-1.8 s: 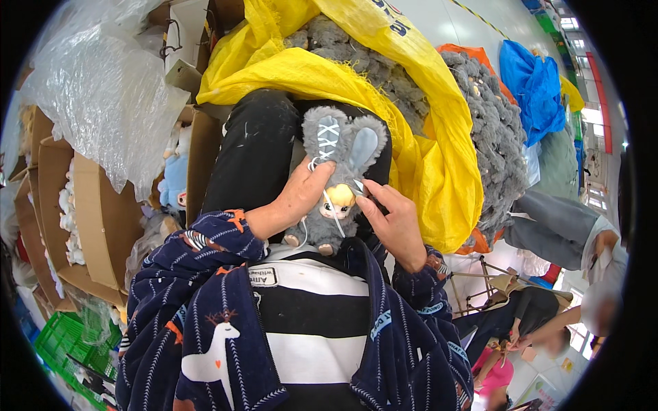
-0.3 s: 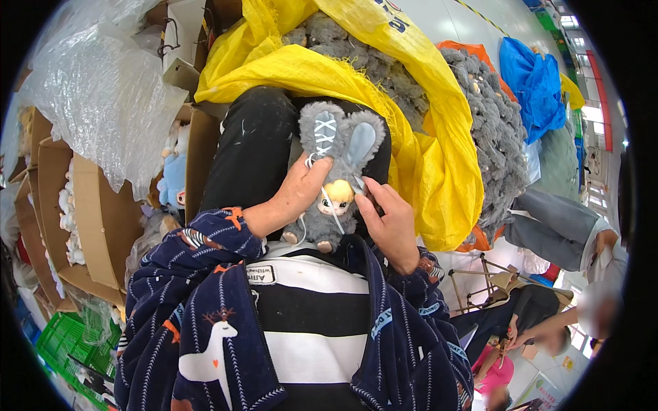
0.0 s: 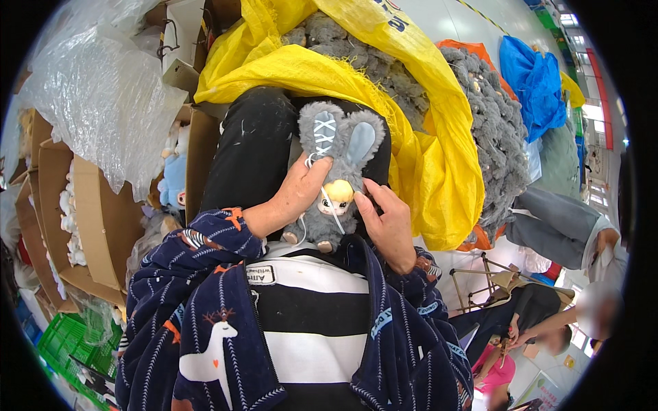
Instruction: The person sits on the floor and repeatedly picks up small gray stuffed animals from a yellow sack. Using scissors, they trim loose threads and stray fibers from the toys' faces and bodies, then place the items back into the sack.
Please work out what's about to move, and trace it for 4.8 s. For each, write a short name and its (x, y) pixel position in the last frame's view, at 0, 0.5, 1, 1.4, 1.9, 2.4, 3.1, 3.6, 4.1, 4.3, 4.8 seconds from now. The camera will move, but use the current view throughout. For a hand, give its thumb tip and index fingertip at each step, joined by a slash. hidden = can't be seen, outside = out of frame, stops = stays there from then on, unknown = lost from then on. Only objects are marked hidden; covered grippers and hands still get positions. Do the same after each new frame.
small metal thread scissors: (361, 187) (358, 185) (381, 191) (372, 184) (362, 186) (376, 179) (362, 186) (360, 175) (354, 187) stops
right hand: (360, 199)/(365, 184) (360, 199)/(365, 183) (365, 189)/(370, 175) (359, 186)/(359, 186) (352, 186)/(358, 179) (367, 187)/(369, 167) (361, 193)/(364, 179) (358, 184)/(355, 171) (361, 195)/(362, 183) stops

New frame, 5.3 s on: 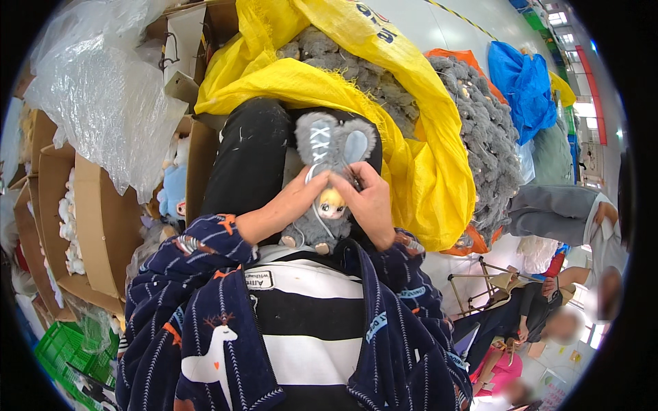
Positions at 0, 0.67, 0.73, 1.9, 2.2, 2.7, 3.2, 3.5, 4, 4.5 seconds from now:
gray plush bunny doll: (328, 192) (316, 146) (315, 146) (488, 103) (500, 114) (500, 114) hidden hidden hidden hidden
gray plush bunny doll: hidden hidden hidden hidden hidden hidden (362, 68) (331, 118) (331, 168) (343, 159)
small metal thread scissors: (355, 181) (326, 220) (322, 219) hidden hidden hidden (391, 104) (433, 135) (421, 140) (411, 145)
left hand: (330, 182)/(335, 169) (317, 185)/(321, 169) (313, 181)/(317, 166) (318, 129)/(319, 100) (328, 95)/(332, 81) (332, 105)/(339, 100) (338, 103)/(353, 67) (322, 103)/(325, 93) (328, 149)/(330, 135) (325, 199)/(328, 175)
right hand: (346, 174)/(349, 173) (326, 225)/(329, 208) (320, 226)/(324, 210) (506, 157)/(503, 153) (402, 94)/(397, 96) (350, 76)/(350, 81) (373, 116)/(370, 109) (394, 131)/(386, 124) (352, 147)/(360, 131) (396, 131)/(399, 118)

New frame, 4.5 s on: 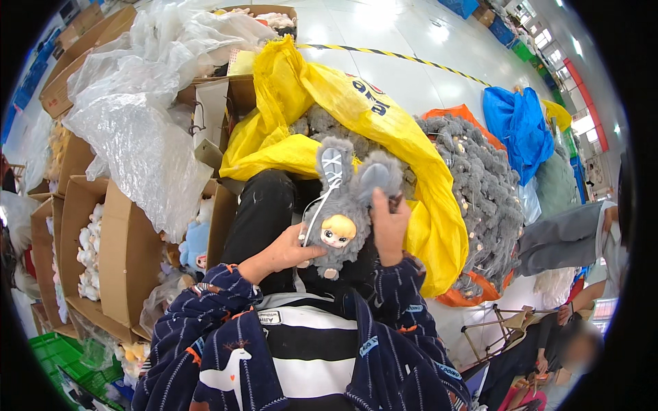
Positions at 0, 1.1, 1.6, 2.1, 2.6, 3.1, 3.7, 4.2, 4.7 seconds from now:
gray plush bunny doll: (339, 219) (319, 202) (318, 198) (312, 195) (302, 179) (306, 175) (311, 179) (452, 140) hidden
small metal thread scissors: (395, 202) (350, 229) (366, 221) (363, 221) (322, 250) (352, 224) (350, 226) hidden hidden
left hand: (325, 252)/(329, 234) (321, 235)/(328, 219) (315, 237)/(320, 227) (319, 244)/(326, 235) (302, 187)/(312, 181) (315, 195)/(308, 173) (286, 162)/(301, 160) (302, 141)/(313, 143) (310, 154)/(317, 155)
right hand: (380, 192)/(384, 181) (344, 229)/(347, 219) (349, 222)/(344, 218) (343, 223)/(344, 222) (323, 251)/(319, 240) (329, 227)/(339, 206) (334, 231)/(339, 205) (459, 181)/(457, 172) (331, 147)/(336, 147)

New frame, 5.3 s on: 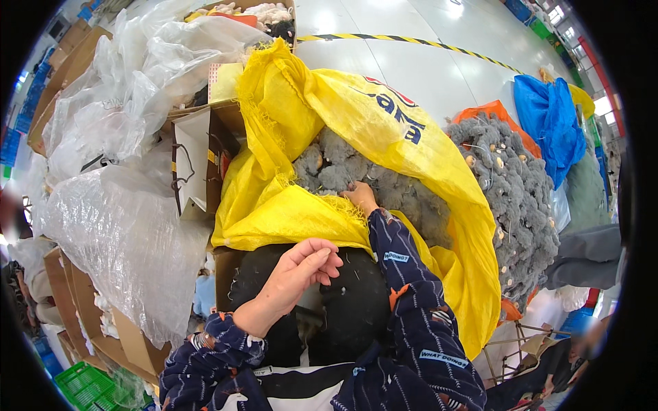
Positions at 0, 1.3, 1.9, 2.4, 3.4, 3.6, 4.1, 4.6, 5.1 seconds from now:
gray plush bunny doll: hidden (352, 263) (335, 257) (349, 242) (323, 254) (327, 255) (323, 300) (352, 277) (556, 211)
small metal thread scissors: hidden (398, 306) (380, 311) (399, 302) (374, 316) (395, 294) (362, 310) (384, 325) hidden
left hand: (323, 253)/(335, 251) (349, 301)/(358, 265) (343, 283)/(349, 255) (341, 268)/(355, 252) (300, 245)/(318, 224) (313, 256)/(320, 229) (274, 232)/(302, 219) (296, 237)/(319, 226) (323, 257)/(333, 255)
right hand: (340, 194)/(350, 188) (381, 301)/(390, 287) (372, 305)/(378, 290) (376, 301)/(378, 296) (355, 312)/(362, 298) (365, 304)/(385, 271) (332, 324)/(336, 290) (404, 283)/(391, 282) (415, 212)/(417, 213)

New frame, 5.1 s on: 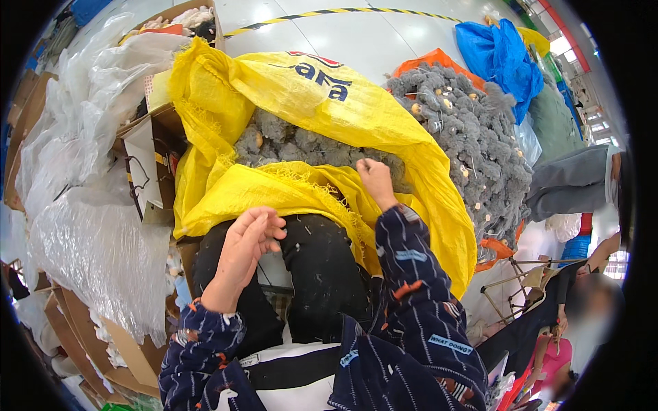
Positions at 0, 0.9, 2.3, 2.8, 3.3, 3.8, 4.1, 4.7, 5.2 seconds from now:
gray plush bunny doll: hidden hidden (282, 231) (288, 225) (292, 227) (292, 225) (288, 220) (299, 214) (284, 208)
small metal thread scissors: hidden hidden (345, 247) (342, 237) (362, 215) (340, 257) (376, 250) (347, 246) (346, 253)
left hand: (260, 216)/(272, 214) (283, 234)/(293, 229) (293, 249)/(305, 225) (298, 234)/(305, 218) (301, 237)/(308, 220) (302, 235)/(307, 219) (300, 237)/(304, 217) (303, 242)/(306, 215) (294, 232)/(293, 210)
right hand: (360, 163)/(364, 163) (359, 163)/(359, 171) (312, 251)/(316, 234) (313, 242)/(318, 228) (333, 217)/(334, 224) (331, 253)/(332, 247) (342, 257)/(347, 257) (332, 244)/(340, 238) (323, 253)/(329, 252)

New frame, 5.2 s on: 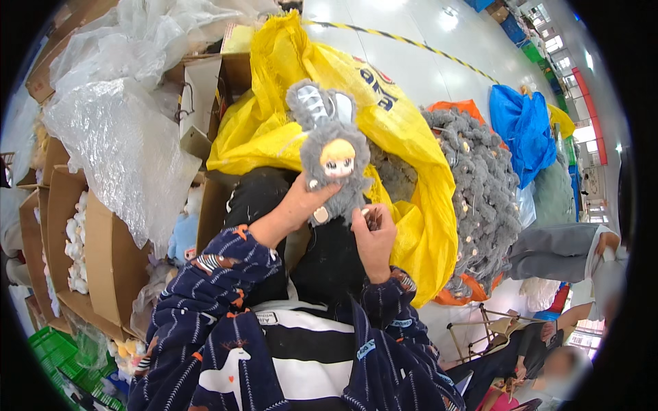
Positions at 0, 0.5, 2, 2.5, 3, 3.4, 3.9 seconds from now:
gray plush bunny doll: (335, 164) (341, 167) (360, 185) (360, 188) (353, 179) stops
small metal thread scissors: (373, 218) (368, 227) (428, 144) (425, 144) (415, 149) (408, 153) (396, 149)
left hand: (338, 186)/(340, 170) (344, 194)/(345, 171) (340, 215)/(346, 192) (333, 213)/(341, 192) (334, 206)/(339, 183) stops
right hand: (354, 212)/(359, 213) (372, 209)/(369, 217) (405, 141)/(406, 140) (403, 147)/(403, 148) (459, 157)/(458, 165) (410, 162)/(411, 147) (394, 155)/(397, 146)

